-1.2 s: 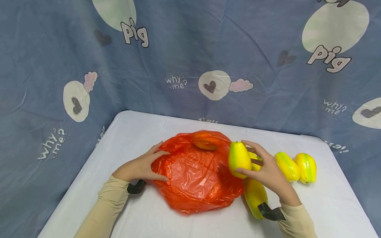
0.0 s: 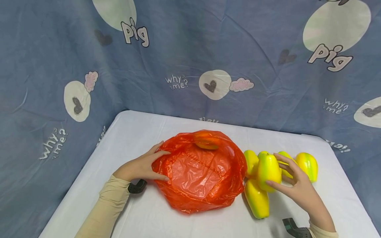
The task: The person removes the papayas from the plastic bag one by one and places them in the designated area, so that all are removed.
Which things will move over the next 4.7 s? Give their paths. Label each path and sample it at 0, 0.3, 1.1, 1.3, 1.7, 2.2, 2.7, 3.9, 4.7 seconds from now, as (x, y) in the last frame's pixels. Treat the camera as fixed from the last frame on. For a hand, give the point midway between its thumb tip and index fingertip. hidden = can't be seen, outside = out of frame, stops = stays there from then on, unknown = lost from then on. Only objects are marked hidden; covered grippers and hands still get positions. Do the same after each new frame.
yellow papaya with green stripe: (269, 173) (276, 176) (278, 193) (278, 195) stops
right hand: (263, 166) (270, 170) (270, 185) (269, 187) (268, 190) (267, 190) (268, 188) (273, 186) (272, 186)

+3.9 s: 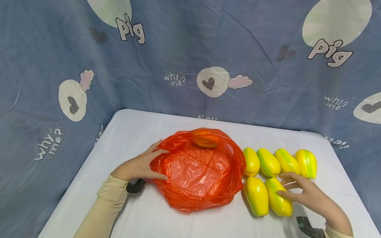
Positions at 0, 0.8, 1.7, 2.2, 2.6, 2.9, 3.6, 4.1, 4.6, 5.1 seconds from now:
right hand: (272, 184) (272, 184) (275, 173) (263, 168) (246, 166) (229, 163) (207, 158) (199, 155) (195, 152) (192, 151)

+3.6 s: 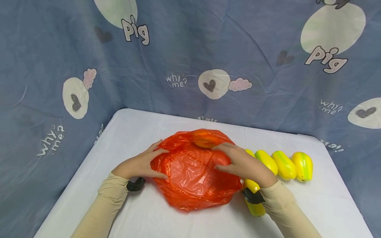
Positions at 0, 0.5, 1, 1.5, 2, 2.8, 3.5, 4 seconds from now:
yellow papaya: (205, 139) (205, 139) (205, 139) (205, 138) (203, 139) (201, 151) (201, 160) (200, 161)
right hand: (207, 158) (199, 155) (195, 152) (192, 151) (191, 147) (192, 148) (188, 155) (189, 158)

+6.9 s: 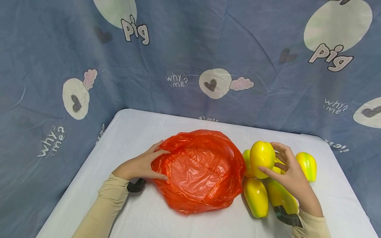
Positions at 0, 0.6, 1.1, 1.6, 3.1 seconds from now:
yellow papaya: (263, 160) (285, 166) (296, 175) (301, 187) (298, 197)
right hand: (260, 154) (281, 160) (291, 169) (296, 180) (290, 186)

